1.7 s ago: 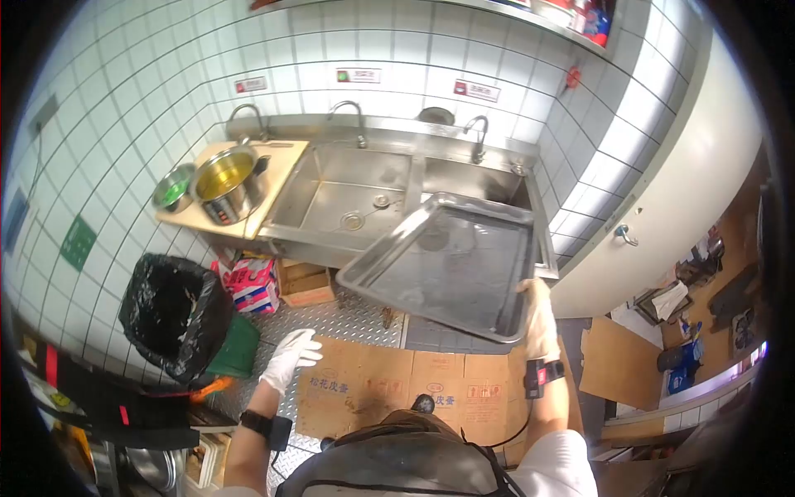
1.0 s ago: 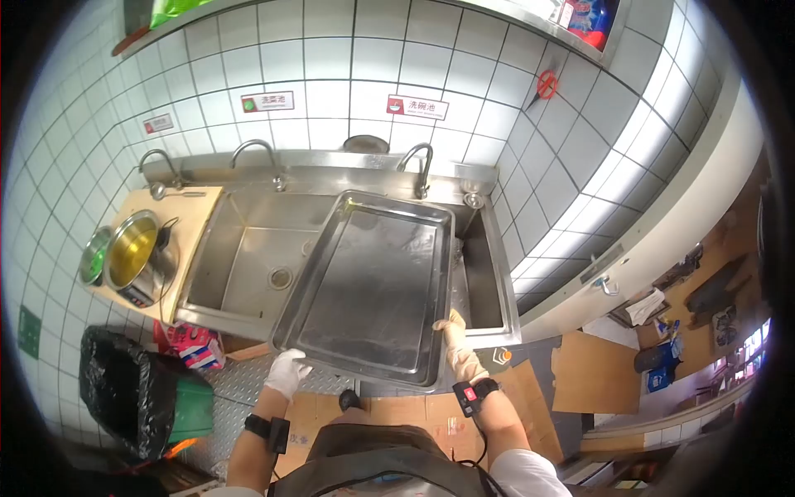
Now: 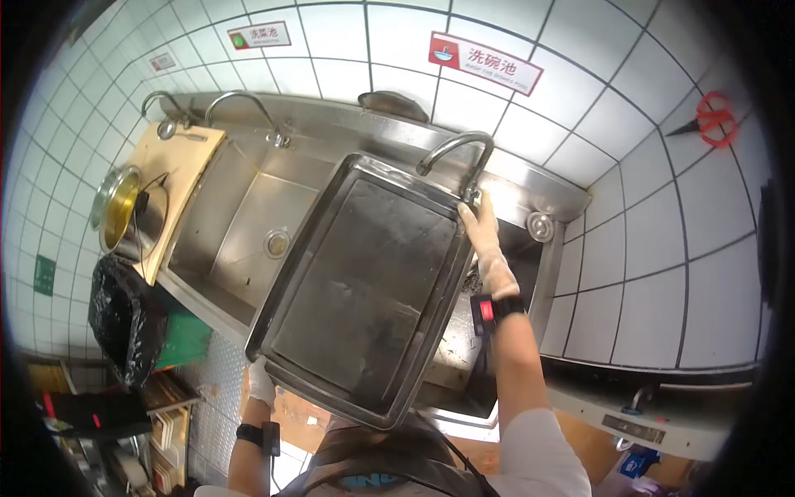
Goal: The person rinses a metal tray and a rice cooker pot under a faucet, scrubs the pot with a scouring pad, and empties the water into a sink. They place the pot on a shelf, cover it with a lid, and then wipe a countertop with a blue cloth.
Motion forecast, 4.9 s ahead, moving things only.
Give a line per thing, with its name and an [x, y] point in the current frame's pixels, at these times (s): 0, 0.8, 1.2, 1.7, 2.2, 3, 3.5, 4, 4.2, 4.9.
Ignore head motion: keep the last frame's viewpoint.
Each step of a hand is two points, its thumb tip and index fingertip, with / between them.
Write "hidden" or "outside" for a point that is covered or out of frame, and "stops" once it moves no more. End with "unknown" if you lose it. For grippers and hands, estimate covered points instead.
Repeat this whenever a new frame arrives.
large metal tray: [366, 286] [360, 288] [360, 289] [362, 289] [360, 292] [355, 319] [339, 321] [291, 301] [273, 300] [148, 340]
left hand: [262, 354]/[273, 352] [262, 356]/[269, 355] [264, 358]/[270, 355] [261, 355]/[268, 355] [262, 356]/[267, 353] [251, 351]/[258, 353] [244, 310]/[253, 313] [202, 282]/[213, 286] [183, 290]/[195, 292] [78, 353]/[85, 341]
right hand: [460, 207]/[480, 190] [380, 204]/[376, 203] [395, 198]/[386, 200] [449, 200]/[457, 198] [467, 193]/[471, 194] [424, 352]/[430, 346] [402, 374]/[410, 362] [345, 351]/[356, 342] [332, 343]/[341, 334] [218, 346]/[218, 343]

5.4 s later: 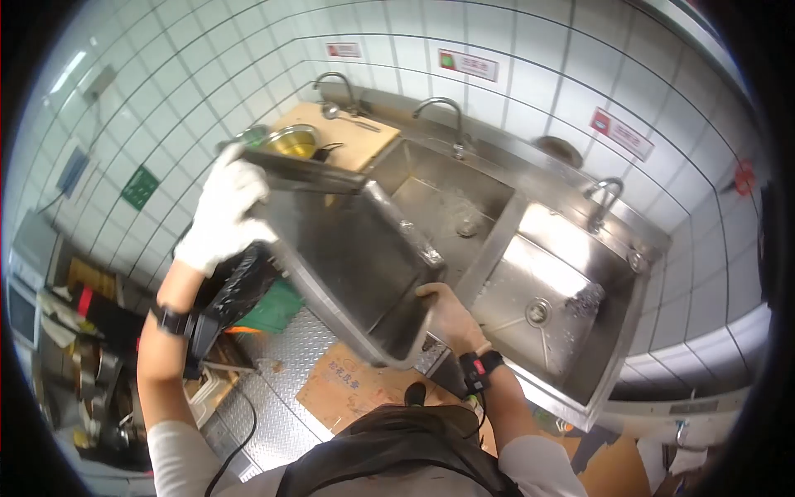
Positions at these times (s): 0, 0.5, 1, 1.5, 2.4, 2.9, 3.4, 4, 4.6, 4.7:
large metal tray: [342, 255] [414, 189] [383, 162] [350, 225] [357, 288] [355, 299] [359, 299] [323, 337] [348, 337] [353, 334]
steel wool scouring pad: [585, 299] [585, 299] [585, 299] [585, 299] [585, 299] [568, 292] [515, 258] [381, 289] [264, 370] [276, 328]
left hand: [284, 241]/[269, 188] [390, 129]/[358, 121] [297, 120]/[295, 143] [261, 239]/[282, 252] [283, 351]/[296, 346] [296, 368]/[303, 358] [335, 343]/[344, 336] [315, 389]/[317, 379] [313, 426]/[323, 417] [318, 428]/[328, 419]
right hand: [418, 313]/[421, 292] [489, 234]/[447, 244] [481, 176]/[458, 179] [427, 212]/[411, 199] [553, 301]/[554, 302] [564, 299]/[574, 286] [519, 270]/[512, 254] [375, 272]/[374, 267] [290, 369]/[268, 371] [294, 331]/[277, 328]

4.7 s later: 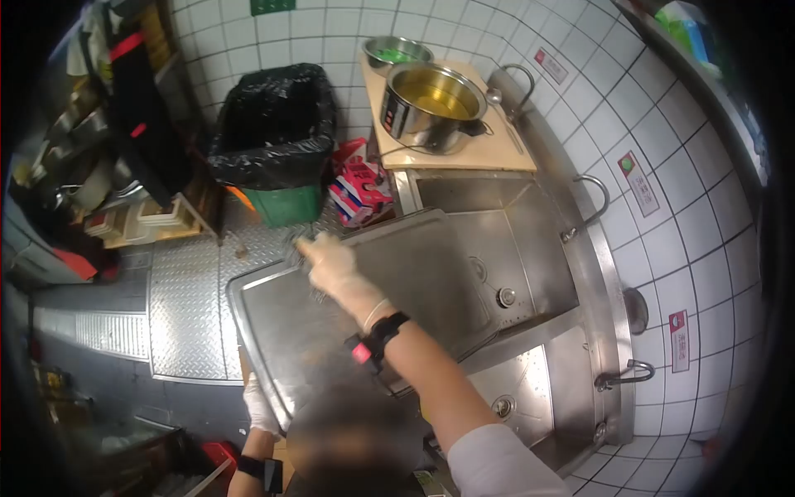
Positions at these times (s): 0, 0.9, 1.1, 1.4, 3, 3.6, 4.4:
large metal tray: [366, 311] [371, 316] [374, 317] [377, 318] [425, 420] [446, 402] [602, 440]
steel wool scouring pad: [304, 246] [503, 322] [547, 387] [374, 354] [499, 430] stops
left hand: [254, 372]/[271, 370] [247, 354]/[266, 352] [247, 352]/[267, 350] [259, 358]/[276, 356] [168, 337]/[150, 319] [208, 265]/[217, 244] [274, 321]/[289, 255]
right hand: [319, 263]/[303, 244] [510, 322]/[503, 316] [547, 375]/[546, 368] [407, 404]/[401, 385] [580, 443]/[651, 379] [591, 490]/[659, 451] [634, 467]/[671, 452]

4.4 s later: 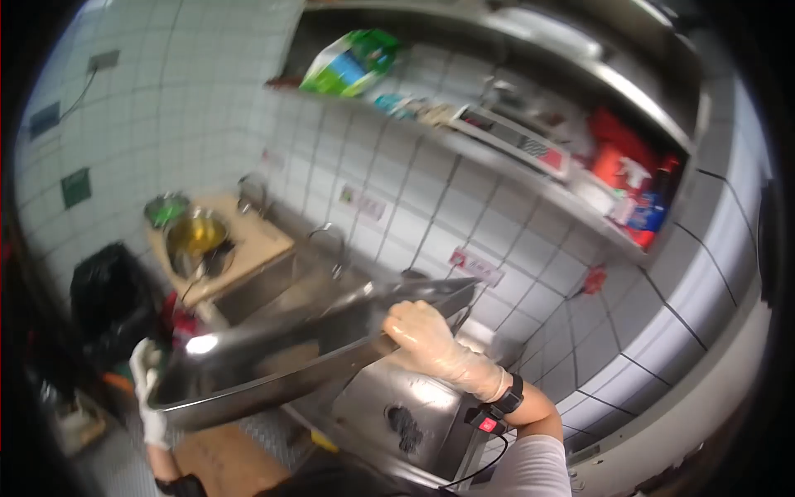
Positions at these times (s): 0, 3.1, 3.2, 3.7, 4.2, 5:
large metal tray: [311, 360] hidden [317, 385] [313, 391] [312, 386] [321, 378]
small steel pan of plastic-wrapped food: [547, 31] hidden [555, 5] [402, 193] [322, 414] [321, 371]

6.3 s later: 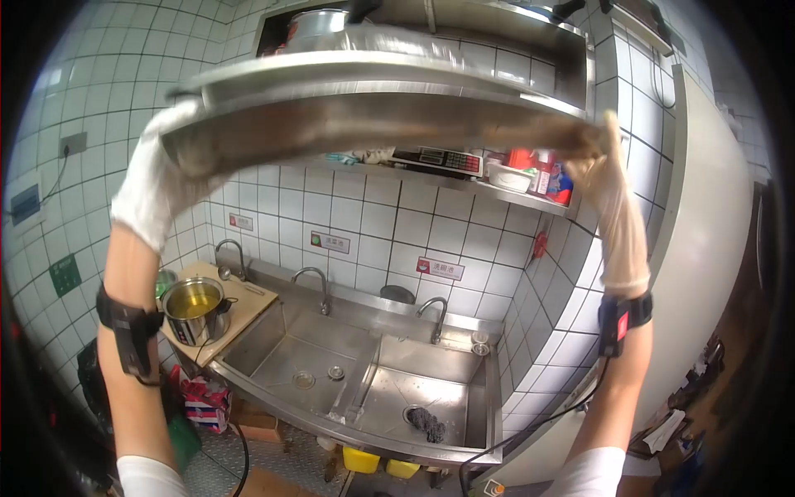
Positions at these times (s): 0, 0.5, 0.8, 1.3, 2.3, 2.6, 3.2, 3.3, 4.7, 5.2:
large metal tray: [385, 112] [471, 39] [499, 52] [480, 65] hidden hidden hidden hidden hidden hidden
black power cord: [210, 333] [210, 333] [210, 333] [210, 333] [210, 333] [210, 333] [210, 333] [210, 333] [249, 300] [243, 315]
left hand: [201, 109]/[222, 104] [359, 31]/[382, 25] [389, 20]/[402, 28] [391, 41]/[384, 39] [325, 135]/[318, 124] [182, 353]/[173, 348] unknown
right hand: [608, 116]/[575, 132] [611, 49]/[608, 66] [595, 60]/[627, 63] [530, 56]/[541, 47] [498, 61]/[510, 45] [446, 136]/[450, 113] [274, 387]/[270, 385] [254, 386]/[251, 384] [246, 302]/[247, 299] [233, 306]/[232, 317]

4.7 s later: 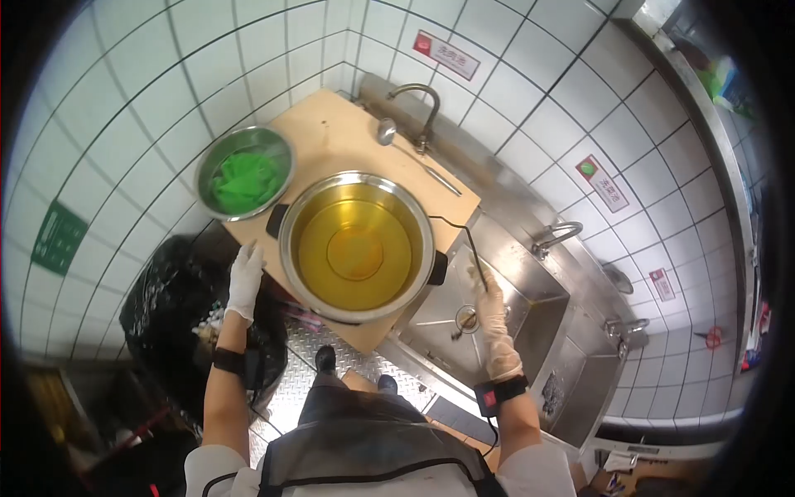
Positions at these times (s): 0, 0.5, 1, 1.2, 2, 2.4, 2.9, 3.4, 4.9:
steel electric cooker pot: [356, 247] [356, 247] [356, 247] [356, 247] [356, 247] [356, 247] [352, 252] [352, 256] [524, 411]
black power cord: [477, 258] [459, 284] [498, 288] [494, 295] [470, 292] [438, 298] [473, 304] [442, 292] [609, 400]
left hand: [259, 249]/[257, 241] [294, 228]/[271, 201] [405, 362]/[419, 346] [424, 364]/[429, 358] [449, 301]/[457, 298] [453, 278]/[469, 273] [257, 229]/[258, 219] [288, 201]/[291, 210] [471, 378]/[467, 392]
right hand: [479, 275]/[476, 260] [449, 272]/[435, 279] [502, 286]/[488, 281] [497, 298]/[483, 296] [485, 295]/[488, 292] [435, 274]/[435, 245] [456, 269]/[442, 276] [437, 265]/[428, 273] [605, 388]/[595, 387]

